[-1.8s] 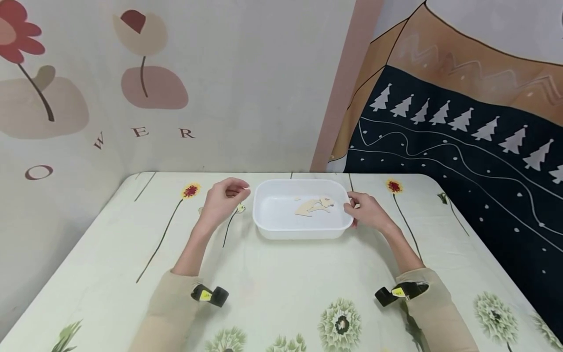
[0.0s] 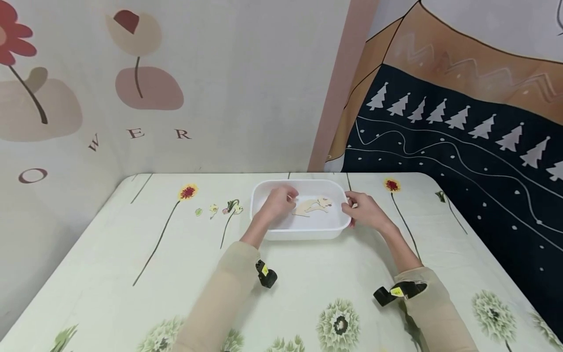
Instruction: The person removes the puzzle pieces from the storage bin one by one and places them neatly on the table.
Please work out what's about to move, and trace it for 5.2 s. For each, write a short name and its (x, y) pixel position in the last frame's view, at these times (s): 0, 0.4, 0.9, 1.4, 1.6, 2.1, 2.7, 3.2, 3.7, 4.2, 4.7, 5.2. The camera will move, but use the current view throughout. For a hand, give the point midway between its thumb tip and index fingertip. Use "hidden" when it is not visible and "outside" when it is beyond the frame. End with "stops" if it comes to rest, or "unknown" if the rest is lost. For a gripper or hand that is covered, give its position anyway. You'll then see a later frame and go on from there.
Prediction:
tiny pink puzzle piece: hidden hidden hidden hidden (294, 201) (297, 200) (287, 196) (275, 191) (255, 188) (229, 191) (201, 200) (189, 211)
left hand: (287, 200) (287, 204) (287, 206) (287, 203) (289, 201) (291, 202) (282, 196) (268, 189) (248, 187) (222, 191) (191, 200) (180, 210)

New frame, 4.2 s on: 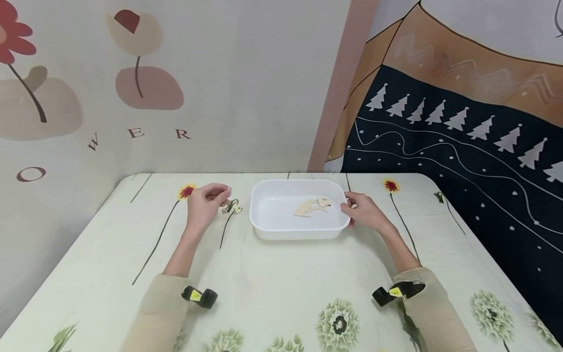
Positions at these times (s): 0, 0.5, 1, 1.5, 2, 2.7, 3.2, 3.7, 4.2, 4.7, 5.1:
tiny pink puzzle piece: (229, 191) (200, 200) (188, 211) stops
left hand: (222, 191) (191, 200) (179, 210) (176, 211) (173, 208) (201, 197) (232, 191) (266, 194) (286, 197) (298, 198) (300, 206)

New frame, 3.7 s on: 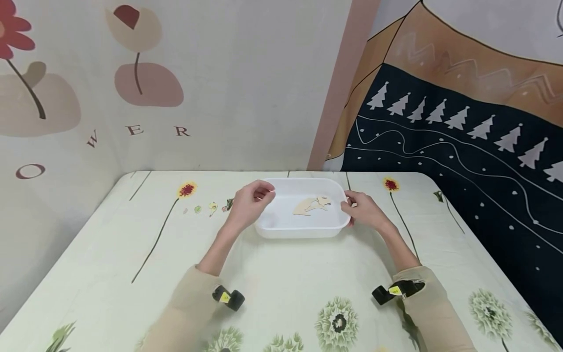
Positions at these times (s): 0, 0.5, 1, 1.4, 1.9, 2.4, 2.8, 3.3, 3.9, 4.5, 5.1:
large yellow and blue puzzle piece: (304, 206) (304, 206) (304, 206) (307, 203) (307, 204) (305, 201) (303, 195) (304, 194) (298, 197) (286, 191) (274, 191)
left hand: (266, 192) (286, 196) (298, 197) (300, 204) (298, 209) (294, 209) (294, 199) (297, 190) (287, 188) (277, 179) (264, 179)

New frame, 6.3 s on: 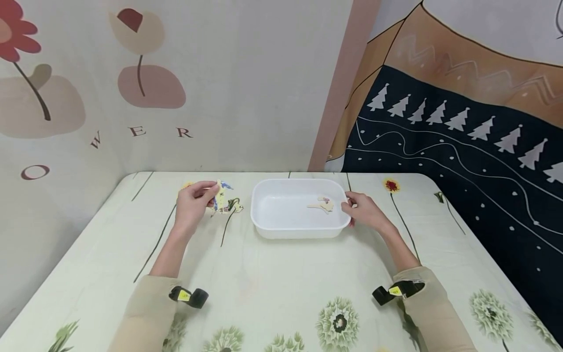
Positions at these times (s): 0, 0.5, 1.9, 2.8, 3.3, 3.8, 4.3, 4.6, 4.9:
large yellow and blue puzzle piece: (222, 198) (206, 204) (171, 211) stops
left hand: (210, 186) (194, 193) (157, 206) (157, 206) (158, 198) (175, 190) (201, 188) (220, 187) (235, 185)

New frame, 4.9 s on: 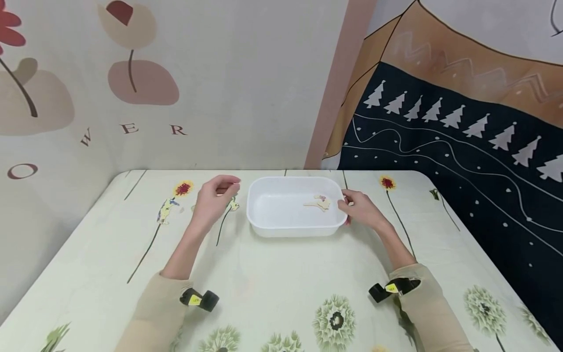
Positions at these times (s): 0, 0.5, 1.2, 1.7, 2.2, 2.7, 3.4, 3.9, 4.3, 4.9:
left hand: (230, 183) (256, 183) (289, 189) (302, 190) (314, 192) (318, 200) (319, 212) (323, 199) (320, 194) (317, 188)

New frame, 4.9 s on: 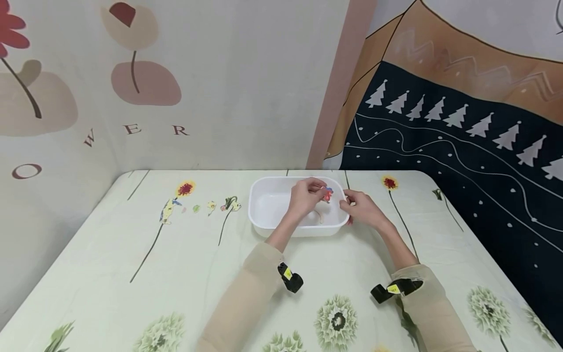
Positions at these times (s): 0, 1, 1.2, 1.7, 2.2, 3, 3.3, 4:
red and blue puzzle piece: (326, 195) (299, 187) (290, 185) (263, 192) (243, 202) (234, 226) stops
left hand: (319, 188) (290, 179) (281, 179) (253, 185) (232, 196) (224, 221) (224, 224) (219, 219)

